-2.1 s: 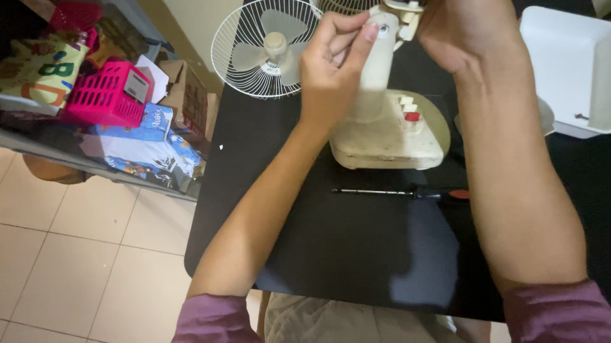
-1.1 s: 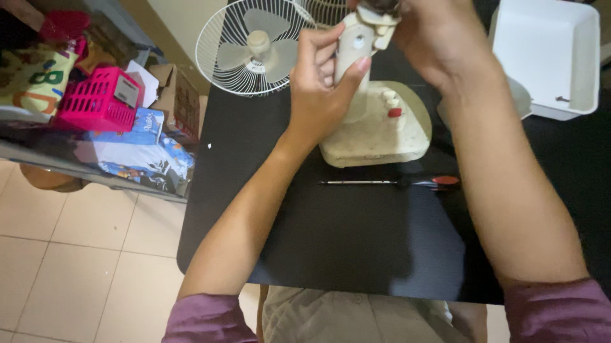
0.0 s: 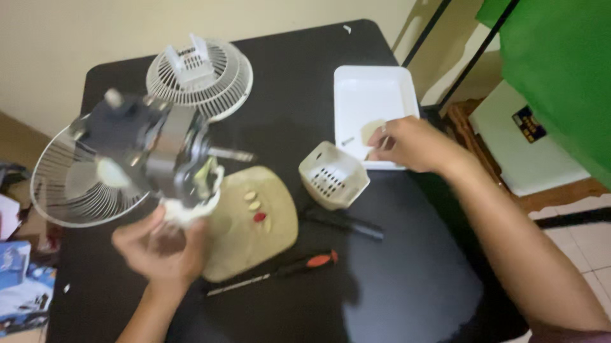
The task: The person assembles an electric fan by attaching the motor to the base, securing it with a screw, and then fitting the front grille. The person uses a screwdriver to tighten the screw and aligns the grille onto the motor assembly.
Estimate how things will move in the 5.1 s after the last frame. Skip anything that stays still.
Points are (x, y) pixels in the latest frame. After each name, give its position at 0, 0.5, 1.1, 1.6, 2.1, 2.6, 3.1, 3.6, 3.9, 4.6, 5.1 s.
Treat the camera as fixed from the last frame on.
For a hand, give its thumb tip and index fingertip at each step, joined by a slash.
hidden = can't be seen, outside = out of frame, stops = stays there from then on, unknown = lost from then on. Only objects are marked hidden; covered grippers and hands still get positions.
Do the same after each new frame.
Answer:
cream fan stand with motor: (202, 205) (198, 220) (206, 198) (195, 212) (197, 222) (178, 228) (189, 216) (186, 202) (178, 201) (168, 207) (156, 196)
metal screw: (348, 141) (362, 127) (286, 155) (185, 191) hidden hidden hidden (176, 195) (167, 192) (162, 200) (156, 243)
left hand: (197, 223)/(152, 218) (198, 233)/(148, 235) (205, 207)/(165, 193) (190, 191)/(159, 173) (189, 192)/(156, 177) (151, 171)/(172, 152) (159, 139)/(201, 150) (141, 129)/(183, 140) (115, 127)/(181, 135) (76, 134)/(168, 131) (50, 141)/(152, 119)
right hand: (370, 156)/(372, 144) (353, 141)/(352, 136) (224, 210)/(225, 199) (191, 198)/(193, 190) (211, 155)/(212, 157) (187, 168)/(178, 174) (195, 172)/(192, 171) (176, 192)/(185, 186) (165, 195)/(168, 185) (166, 202)/(168, 190) (154, 235)/(152, 231)

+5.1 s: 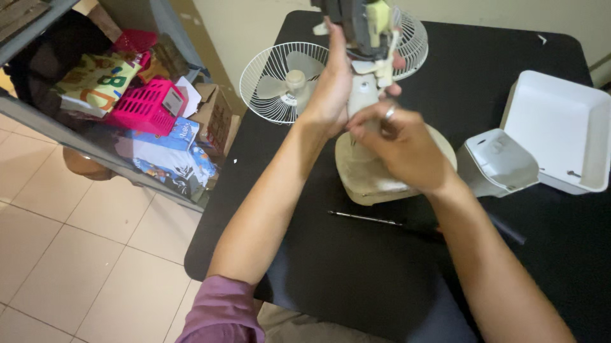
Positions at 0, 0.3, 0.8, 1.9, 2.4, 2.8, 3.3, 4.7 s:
cream fan stand with motor: (364, 103) (367, 104) (365, 103) (369, 121) (373, 119) (380, 117) (390, 128) (394, 117)
metal screw: (352, 139) (351, 146) (360, 137) (372, 101) (382, 100) (386, 99) hidden (401, 105)
black and red screwdriver: (399, 224) (399, 224) (399, 224) (399, 224) (399, 224) (399, 224) (399, 224) (474, 178)
left hand: (330, 26)/(396, 36) (346, 27)/(400, 48) (339, 23)/(397, 44) (351, 31)/(399, 48) (363, 35)/(393, 44) (369, 36)/(389, 46) (382, 66)/(396, 65) (379, 51)/(415, 67)
right hand: (361, 129)/(356, 128) (355, 140)/(350, 137) (364, 126)/(365, 118) (370, 107)/(378, 94) (381, 104)/(394, 104) (388, 103)/(415, 102) (417, 162)/(426, 158) (493, 212)/(498, 196)

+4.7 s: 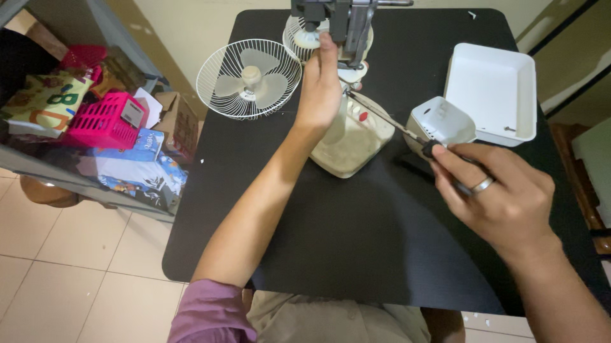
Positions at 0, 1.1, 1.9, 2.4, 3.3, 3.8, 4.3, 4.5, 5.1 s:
cream fan stand with motor: (347, 97) (346, 90) (345, 83) (351, 87) (349, 86) stops
black and red screwdriver: (420, 141) (452, 114) (447, 112) (447, 120) (449, 125) (451, 125) (448, 124) (454, 115) (446, 121)
left hand: (323, 36)/(360, 49) (319, 35)/(355, 53) (311, 36)/(348, 50) (333, 69)/(339, 61) (347, 94)/(335, 72) stops
right hand: (439, 168)/(439, 153) (479, 131)/(486, 120) (469, 139)/(486, 133) (471, 144)/(491, 134) (478, 149)/(492, 144) (484, 138)/(495, 142) (470, 146)/(487, 136) (472, 136)/(486, 120) (482, 131)/(487, 137)

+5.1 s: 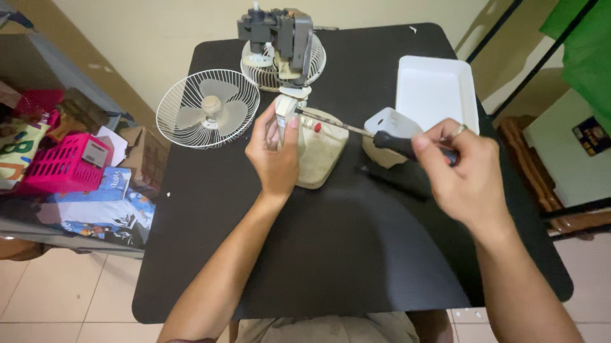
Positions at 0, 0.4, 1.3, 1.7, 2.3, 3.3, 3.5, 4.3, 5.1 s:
black and red screwdriver: (376, 137) (379, 132) (377, 138) (379, 137) (379, 139) (378, 136) (378, 135) (375, 139) (395, 181)
right hand: (416, 141)/(423, 145) (420, 141)/(424, 142) (422, 158)/(434, 138) (419, 157)/(432, 141) (420, 158)/(435, 143) (421, 147)/(428, 142) (422, 144)/(424, 143) (418, 144)/(420, 147) (427, 167)/(427, 169)

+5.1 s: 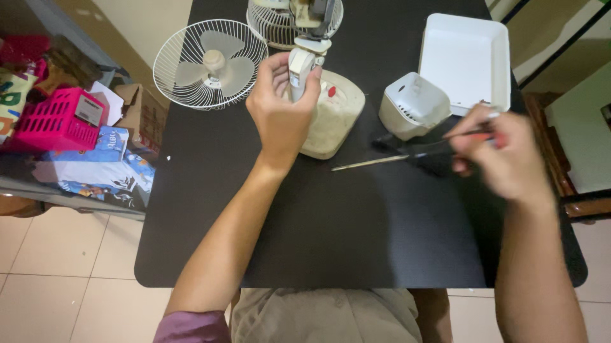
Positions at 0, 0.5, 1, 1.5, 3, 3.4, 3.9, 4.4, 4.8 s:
cream fan stand with motor: (307, 72) (310, 78) (308, 80) (312, 81) (316, 89) (314, 66) (311, 45) (329, 34) (328, 16)
black and red screwdriver: (418, 152) (333, 175) (330, 174) (330, 168) stops
cream plastic fan grille with mounting hub: (288, 19) (288, 19) (288, 19) (288, 19) outside outside outside outside outside
left hand: (316, 71)/(295, 58) (315, 69)/(295, 60) (316, 70)/(294, 64) (290, 60)/(282, 53) outside (325, 83)/(293, 48) (303, 44)/(299, 27) (303, 14)/(323, 25) (312, 32)/(297, 14)
right hand: (456, 139)/(455, 142) (365, 185)/(358, 163) (356, 188)/(350, 166) (368, 146)/(369, 126) outside outside (449, 18)/outside (556, 40)/outside outside

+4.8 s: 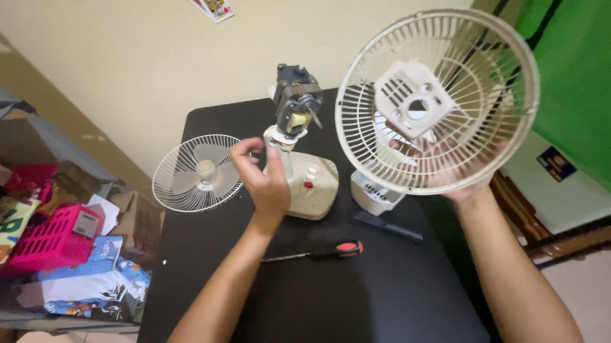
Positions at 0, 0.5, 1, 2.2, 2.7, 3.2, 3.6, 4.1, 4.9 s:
cream fan stand with motor: (292, 152) (292, 152) (292, 152) (292, 152) (292, 152) (292, 152) (292, 152) (292, 152) (270, 176)
cream plastic fan grille with mounting hub: (434, 103) (383, 134) (322, 114) (345, 169) (325, 120) (323, 103) (314, 103) (312, 94) (298, 96)
left hand: (277, 147)/(264, 135) (307, 171)/(297, 139) (256, 133)/(239, 98) (302, 169)/(283, 110) (241, 137)/(238, 130) (271, 135)/(260, 101) (260, 125)/(262, 100) (206, 120)/(245, 77) (256, 89)/(252, 73)
right hand: (506, 138)/(422, 101) (477, 156)/(419, 111) (373, 110)/(372, 91) (381, 108)/(390, 91) (373, 123)/(383, 83) (362, 78)/(370, 68) (337, 99)/(396, 79) (283, 129)/(334, 85) (295, 131)/(316, 77)

